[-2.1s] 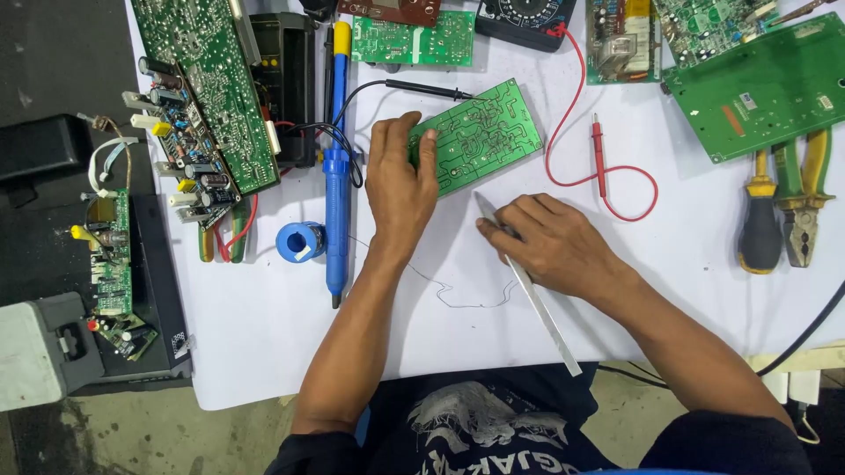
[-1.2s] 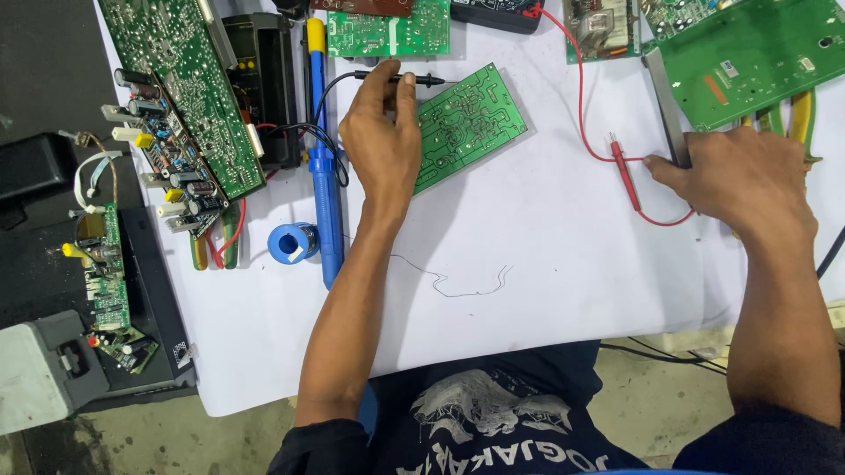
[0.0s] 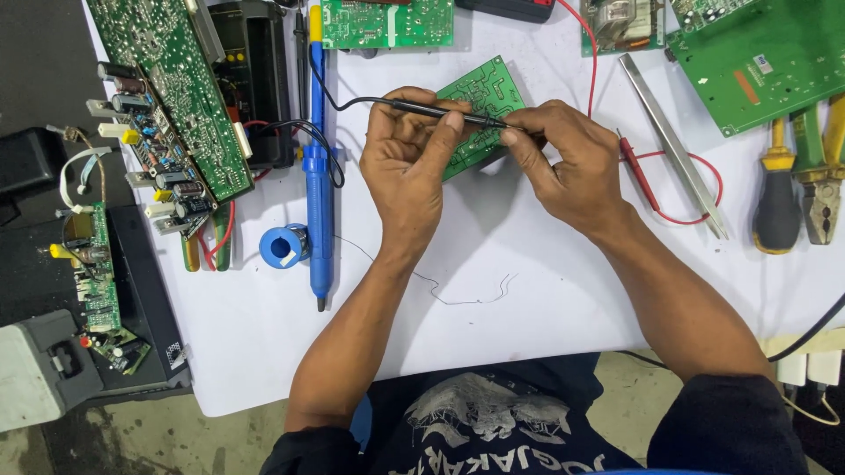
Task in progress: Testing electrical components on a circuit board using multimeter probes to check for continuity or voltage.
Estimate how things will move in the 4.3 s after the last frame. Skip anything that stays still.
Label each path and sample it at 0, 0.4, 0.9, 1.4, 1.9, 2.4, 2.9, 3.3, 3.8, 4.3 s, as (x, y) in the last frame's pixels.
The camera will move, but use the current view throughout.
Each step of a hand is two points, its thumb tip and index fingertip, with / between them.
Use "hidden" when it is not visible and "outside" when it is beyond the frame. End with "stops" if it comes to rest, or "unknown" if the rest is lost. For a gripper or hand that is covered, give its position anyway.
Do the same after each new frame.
black multimeter probe: (446, 115) (467, 120) (414, 106) (427, 119) (406, 107) (429, 116) (429, 118) (429, 116) (412, 114) (416, 112)
red multimeter probe: (638, 173) (638, 173) (612, 152) (582, 129) (552, 108) (530, 140) (527, 139) (528, 142) (526, 148) (528, 140)
left hand: (455, 118)/(431, 102) (477, 125)/(455, 111) (429, 103)/(412, 100) (451, 128)/(443, 95) (434, 111)/(431, 108) (459, 122)/(456, 120) (457, 122)/(454, 114) (460, 117)/(454, 113) (441, 112)/(438, 110) (440, 112)/(439, 107)
right hand: (506, 132)/(509, 126) (527, 131)/(526, 128) (565, 129)/(593, 114) (580, 133)/(605, 106) (530, 107)/(545, 63) (499, 136)/(495, 123) (500, 136)/(495, 121) (498, 136)/(495, 125) (499, 136)/(496, 118) (503, 132)/(503, 119)

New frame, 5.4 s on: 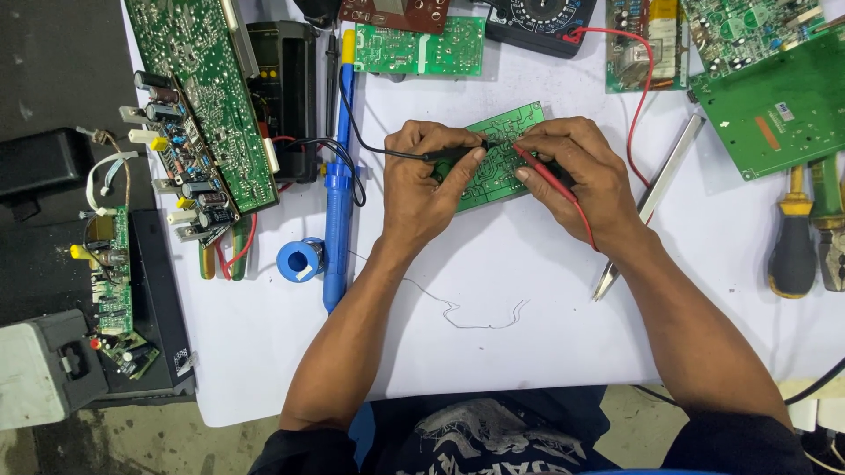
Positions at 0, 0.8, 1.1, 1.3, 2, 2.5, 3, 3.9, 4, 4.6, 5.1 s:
red multimeter probe: (545, 173) (548, 173) (547, 174) (547, 173) (552, 170) (548, 172) (549, 171) (549, 170) (550, 171) (558, 166) (560, 162)
left hand: (483, 148)/(480, 141) (479, 145)/(476, 138) (477, 147)/(475, 140) (465, 137)/(465, 129) (484, 150)/(482, 145) (477, 145)/(477, 137) (484, 148)/(483, 138) (483, 148)/(483, 138) (484, 148)/(483, 138) (493, 151)/(493, 135) (496, 152)/(498, 133)
right hand: (518, 167)/(516, 142) (520, 163)/(517, 141) (520, 166)/(518, 144) (518, 161)/(515, 141) (525, 165)/(520, 143) (519, 164)/(519, 143) (521, 161)/(517, 141) (520, 162)/(515, 142) (520, 161)/(516, 143) (534, 150)/(529, 131) (533, 152)/(529, 129)

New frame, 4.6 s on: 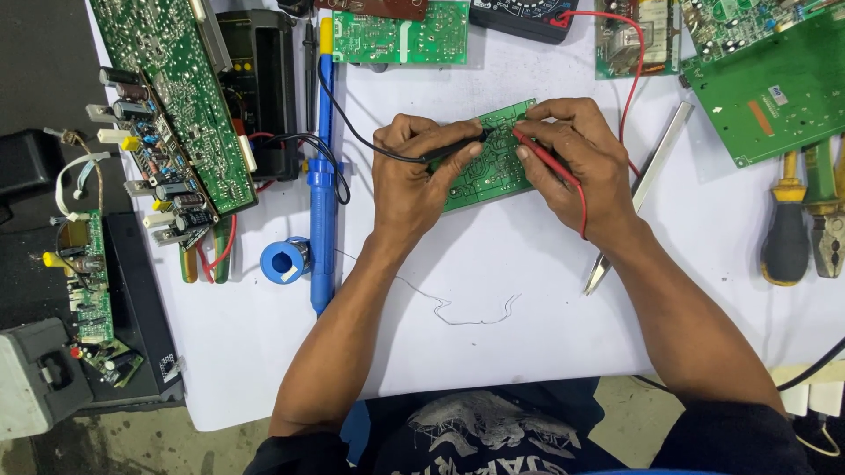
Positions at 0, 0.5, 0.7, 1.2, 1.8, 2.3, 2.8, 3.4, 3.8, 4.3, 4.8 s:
left hand: (479, 144)/(478, 127) (482, 146)/(484, 126) (481, 145)/(484, 127) (482, 145)/(485, 127) (484, 146)/(486, 126) (478, 149)/(479, 129) (481, 150)/(483, 132) (479, 151)/(483, 133) (481, 155)/(483, 138) (482, 156)/(485, 146) (472, 156)/(475, 149)
right hand: (521, 142)/(516, 123) (521, 144)/(516, 120) (521, 144)/(514, 121) (520, 141)/(517, 117) (519, 145)/(513, 125) (521, 141)/(519, 119) (524, 145)/(522, 127) (525, 146)/(523, 128) (529, 147)/(527, 134) (529, 154)/(526, 143) (525, 150)/(521, 135)

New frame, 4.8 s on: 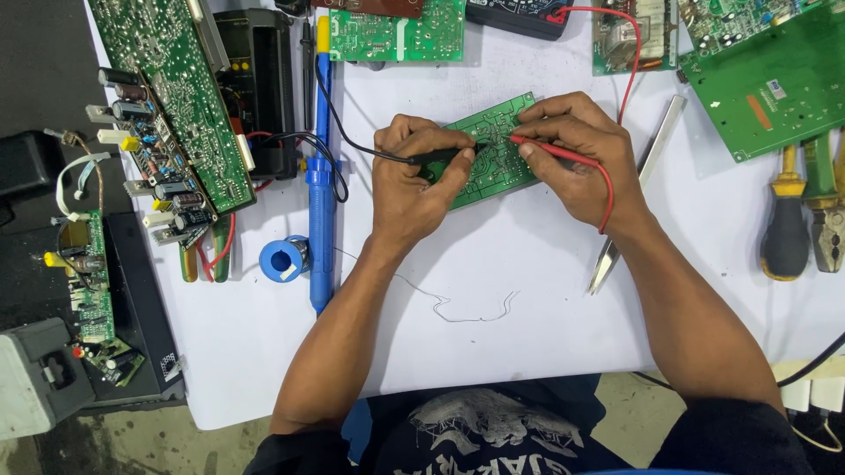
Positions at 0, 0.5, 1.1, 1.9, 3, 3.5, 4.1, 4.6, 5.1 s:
red multimeter probe: (554, 150) (553, 151) (547, 153) (545, 156) (543, 165) (545, 159) (552, 159) stops
right hand: (521, 146)/(518, 131) (521, 146)/(518, 131) (515, 150)/(510, 130) (513, 148)/(511, 129) (511, 161)/(508, 148) (513, 149)/(510, 136) (519, 155)/(515, 147) (517, 161)/(517, 152) (520, 162)/(518, 154)

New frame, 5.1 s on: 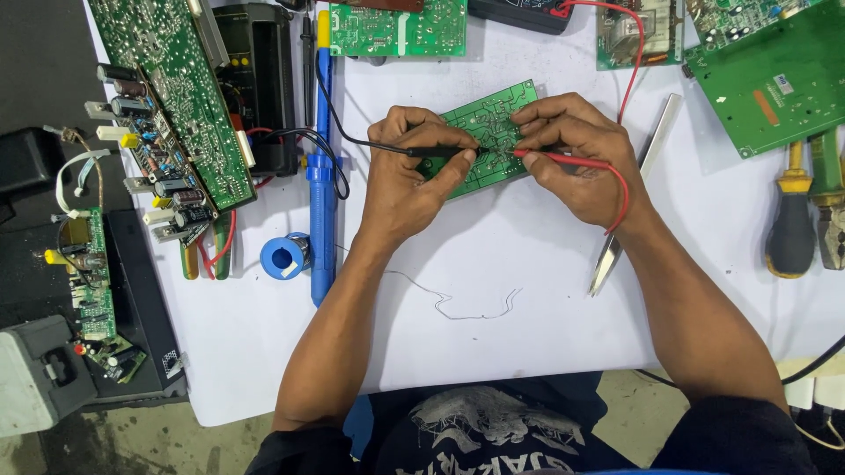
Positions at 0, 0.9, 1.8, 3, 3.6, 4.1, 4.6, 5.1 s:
left hand: (470, 155)/(472, 150) (474, 160)/(473, 154) (476, 156)/(476, 143) (471, 148)/(473, 134) stops
right hand: (524, 157)/(522, 149) (524, 156)/(520, 146) (528, 152)/(530, 148) (523, 139)/(519, 123) stops

